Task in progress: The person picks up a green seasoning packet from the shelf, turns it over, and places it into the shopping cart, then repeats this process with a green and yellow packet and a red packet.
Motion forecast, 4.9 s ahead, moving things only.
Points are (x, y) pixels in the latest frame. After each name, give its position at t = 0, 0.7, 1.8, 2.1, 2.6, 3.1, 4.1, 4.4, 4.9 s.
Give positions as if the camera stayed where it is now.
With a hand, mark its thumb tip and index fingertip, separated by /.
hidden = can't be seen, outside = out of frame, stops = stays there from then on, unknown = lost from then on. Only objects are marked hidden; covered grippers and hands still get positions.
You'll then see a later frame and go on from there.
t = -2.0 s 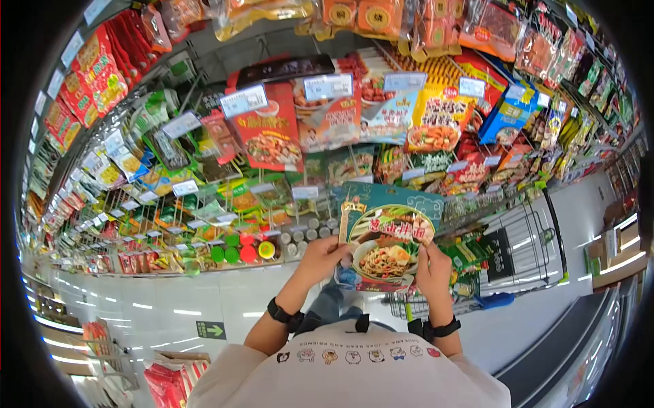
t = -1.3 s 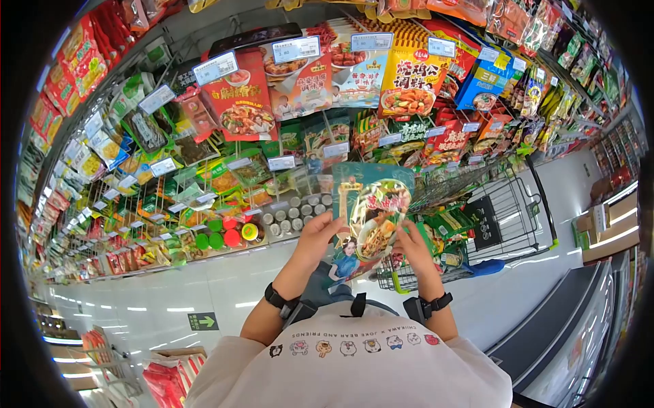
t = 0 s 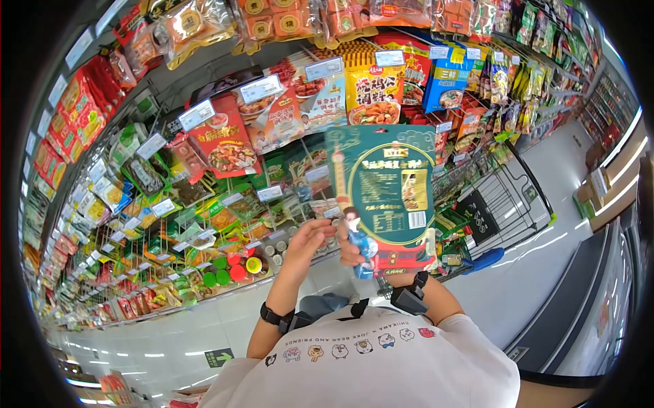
dark teal noodle seasoning packet: (386, 199) (356, 211) (315, 170) (303, 167) (307, 168) (334, 206) (333, 238) (337, 236) (304, 219)
left hand: (320, 231)/(327, 222) (315, 227)/(310, 229) (284, 234)/(281, 205) (284, 245)/(276, 213) (286, 248)/(278, 212) (309, 253)/(311, 235) (304, 261)/(303, 239) (312, 240)/(312, 231) (288, 226)/(288, 226)
right hand: (370, 218)/(345, 234) (362, 239)/(338, 250) (378, 212)/(362, 189) (377, 222)/(362, 184) (381, 227)/(363, 183) (377, 206)/(379, 158) (371, 232)/(373, 227) (347, 220)/(347, 218) (318, 210)/(321, 207)

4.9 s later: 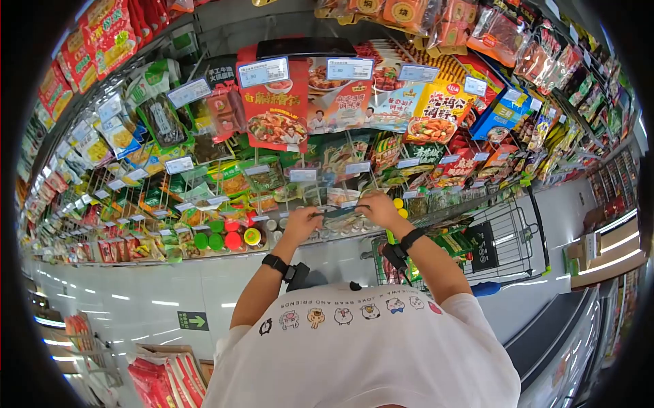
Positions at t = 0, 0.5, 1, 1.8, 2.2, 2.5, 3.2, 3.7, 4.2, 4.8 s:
dark teal noodle seasoning packet: (340, 215) (345, 217) (348, 193) (346, 171) (344, 169) (342, 170) (347, 170) (347, 167) (348, 168) (353, 162)
left hand: (321, 219)/(320, 218) (328, 208)/(326, 206) (333, 195)/(332, 197) (324, 177)/(322, 175) (323, 173)/(321, 170) (320, 166)/(318, 166) (321, 164)/(321, 163) (320, 162)/(319, 162) (317, 175)/(317, 168) (371, 257)/(375, 261)
right hand: (358, 210)/(360, 208) (363, 212)/(365, 208) (366, 181)/(368, 175) (369, 158)/(372, 153) (369, 156)/(373, 152) (362, 151)/(364, 148) (371, 156)/(374, 150) (375, 163)/(370, 147) (380, 175)/(374, 159) (395, 194)/(396, 189)

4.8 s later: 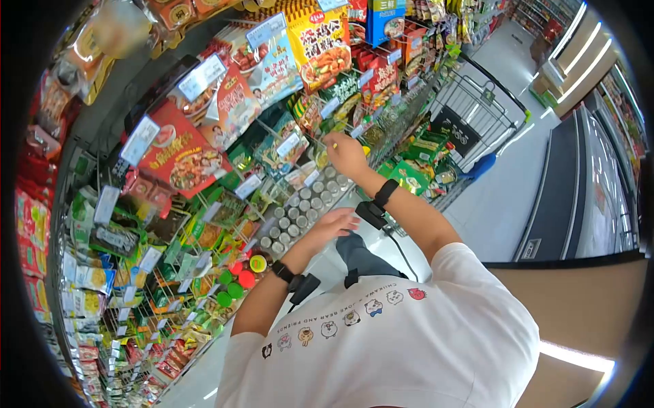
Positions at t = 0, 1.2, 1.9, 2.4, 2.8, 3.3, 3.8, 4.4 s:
left hand: (347, 215)/(355, 215) (382, 103)/(391, 115) outside unknown
right hand: (329, 145)/(327, 140) (494, 165)/(492, 164) (579, 105)/(575, 104) (631, 176)/(626, 178) (617, 228)/(613, 228) (610, 241)/(605, 240) (506, 166)/(502, 169) (428, 175)/(427, 179)

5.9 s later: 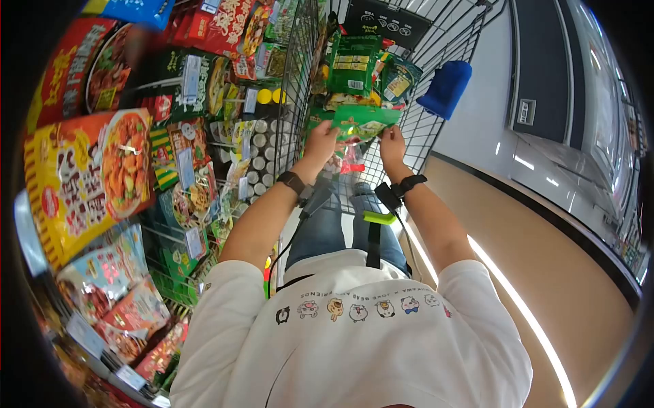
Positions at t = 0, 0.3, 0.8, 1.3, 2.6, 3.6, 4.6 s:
bright green and yellow sauce packet: (363, 124) (386, 155) (261, 365) (205, 378) outside outside outside
left hand: (339, 129)/(339, 129) (335, 171)/(336, 167) (233, 390)/(232, 385) (218, 383)/(212, 374) (257, 399)/(262, 387) (237, 400)/(221, 394) (237, 397)/(221, 390)
right hand: (385, 129)/(384, 131) (421, 147)/(420, 145) (312, 334)/(306, 326) (228, 379)/(224, 370) outside/(231, 401) outside outside

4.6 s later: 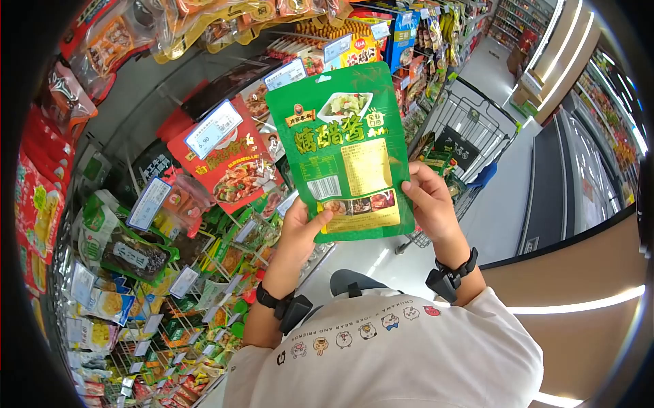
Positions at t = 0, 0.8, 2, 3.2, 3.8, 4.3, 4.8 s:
bright green and yellow sauce packet: (345, 153) (385, 217) (328, 239) (296, 214) (287, 202) (286, 204) (283, 197)
left hand: (330, 213)/(325, 188) (371, 251)/(388, 242) (313, 245)/(314, 242) (283, 228)/(285, 233) (274, 219)/(276, 223) (271, 218)/(273, 218) (266, 220)/(268, 221)
right hand: (404, 183)/(398, 175) (392, 178)/(378, 174) (342, 231)/(341, 227) (304, 199)/(303, 199) (298, 190)/(296, 191) (296, 193)/(295, 194) (289, 185)/(290, 188)

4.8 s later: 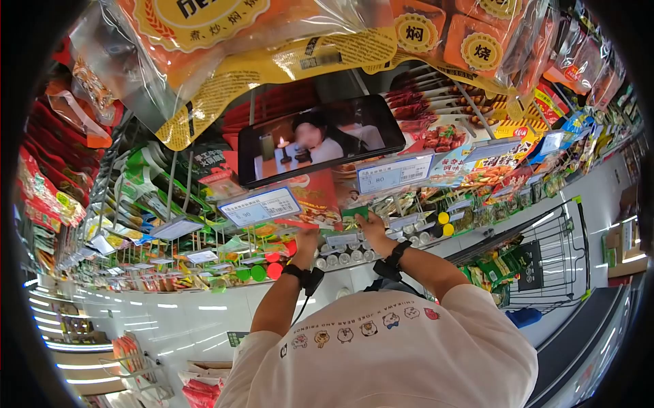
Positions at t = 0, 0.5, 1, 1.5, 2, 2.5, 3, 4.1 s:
left hand: (317, 227)/(318, 228) (315, 217)/(311, 214) (321, 220)/(320, 217) (311, 281)/(313, 280) (212, 381)/(221, 379) outside outside (420, 398)/(421, 394)
right hand: (357, 215)/(356, 217) (356, 208)/(359, 212) (356, 223)/(360, 226) (386, 265)/(391, 265) (373, 391)/(385, 386) outside/(485, 404) unknown

